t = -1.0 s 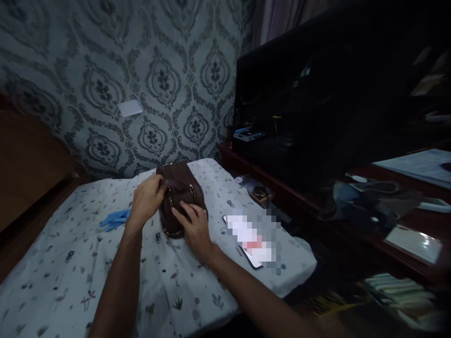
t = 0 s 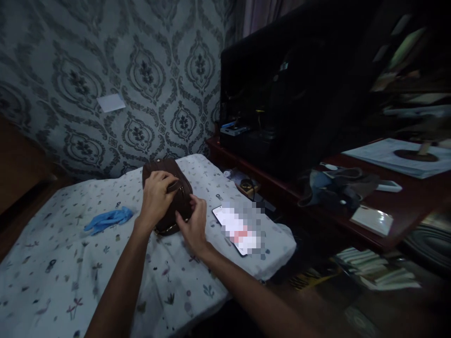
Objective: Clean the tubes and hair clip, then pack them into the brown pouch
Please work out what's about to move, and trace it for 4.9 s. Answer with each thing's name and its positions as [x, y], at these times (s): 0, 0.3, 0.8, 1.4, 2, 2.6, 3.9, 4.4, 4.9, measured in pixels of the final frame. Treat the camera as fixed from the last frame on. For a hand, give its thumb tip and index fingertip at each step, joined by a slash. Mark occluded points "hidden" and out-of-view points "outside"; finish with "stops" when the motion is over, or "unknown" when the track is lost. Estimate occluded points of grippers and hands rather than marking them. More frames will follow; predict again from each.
left hand: [177, 184]/[180, 183] [176, 181]/[176, 182] [175, 180]/[175, 182] [177, 181]/[176, 182] [181, 184]/[180, 183] [152, 186]/[156, 185] [154, 186]/[157, 189] [155, 191]/[158, 192] [155, 195]/[159, 195]
right hand: [180, 210]/[188, 195] [179, 211]/[188, 200] [180, 211]/[187, 200] [179, 211]/[186, 200] [178, 211]/[186, 200] [180, 211]/[178, 205] [174, 220]/[160, 207] stops

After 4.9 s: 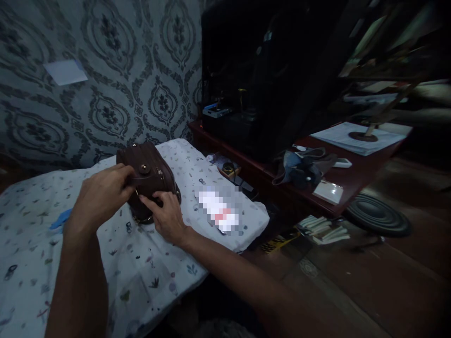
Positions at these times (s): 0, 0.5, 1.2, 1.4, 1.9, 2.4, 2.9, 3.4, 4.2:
left hand: [130, 183]/[135, 183] [159, 175]/[162, 175] [159, 172]/[158, 175] [159, 172]/[158, 175] [158, 172]/[158, 175] [159, 170]/[155, 177] [161, 175]/[160, 178] [134, 181]/[142, 172] [126, 176]/[127, 182]
right hand: [153, 208]/[138, 195] [152, 206]/[141, 199] [154, 202]/[153, 201] [155, 202]/[153, 200] [155, 202]/[153, 200] [154, 202]/[152, 200] [154, 202]/[152, 200] [154, 201]/[150, 196] [155, 202]/[140, 193]

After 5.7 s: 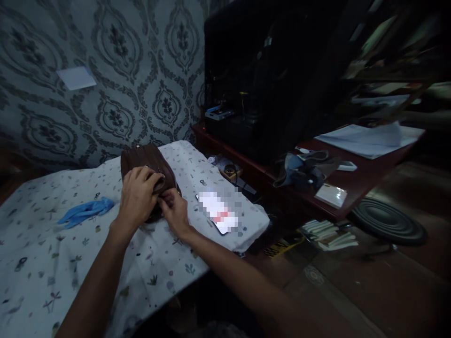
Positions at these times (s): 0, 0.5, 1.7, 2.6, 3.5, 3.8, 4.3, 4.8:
left hand: [155, 186]/[163, 178] [160, 181]/[164, 180] [158, 186]/[165, 183] [131, 179]/[132, 184] [133, 181]/[134, 186] [132, 181]/[133, 186] [133, 182]/[135, 186] [134, 185]/[138, 188]
right hand: [158, 197]/[161, 197] [159, 198]/[162, 201] [158, 197]/[161, 201] [150, 198]/[155, 204] [148, 197]/[139, 189] stops

